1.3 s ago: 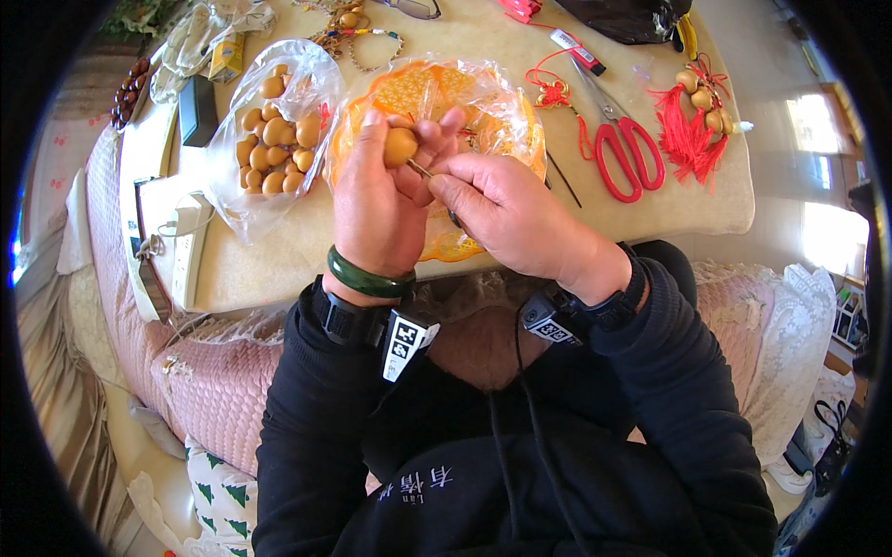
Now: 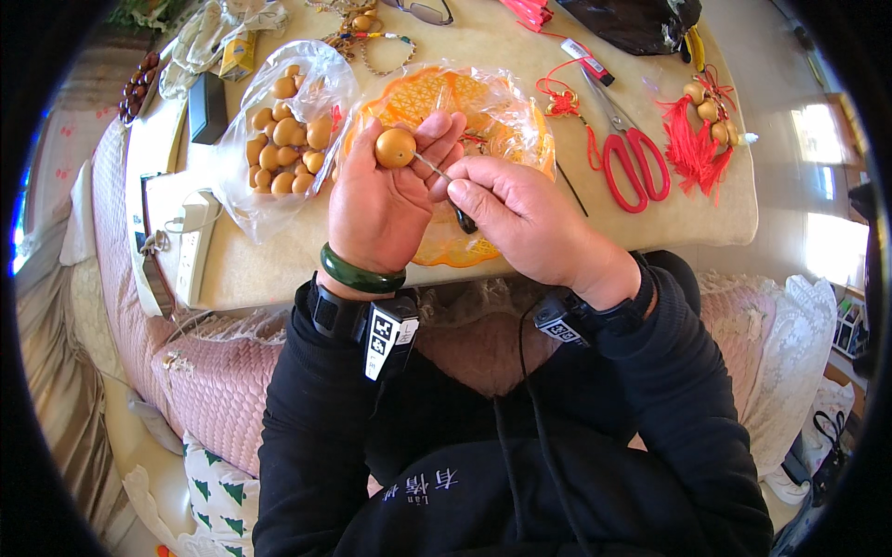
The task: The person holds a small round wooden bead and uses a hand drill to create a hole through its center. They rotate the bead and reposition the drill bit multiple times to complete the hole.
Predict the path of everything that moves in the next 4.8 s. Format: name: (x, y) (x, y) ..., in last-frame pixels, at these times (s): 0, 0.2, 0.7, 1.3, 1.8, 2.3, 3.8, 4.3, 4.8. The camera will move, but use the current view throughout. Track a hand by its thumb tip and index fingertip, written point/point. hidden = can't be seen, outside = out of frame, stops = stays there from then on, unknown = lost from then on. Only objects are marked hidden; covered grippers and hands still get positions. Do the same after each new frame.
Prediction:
small tan gourd-shaped wooden bead: (394, 148) (400, 148) (408, 138) (423, 143) (413, 149) (409, 153) (419, 156) (418, 155) (426, 157)
left hand: (368, 120)/(425, 116) (378, 122)/(423, 125) (377, 115)/(419, 115) (408, 122)/(438, 130) (381, 114)/(418, 126) (374, 117)/(413, 132) (389, 123)/(424, 136) stops

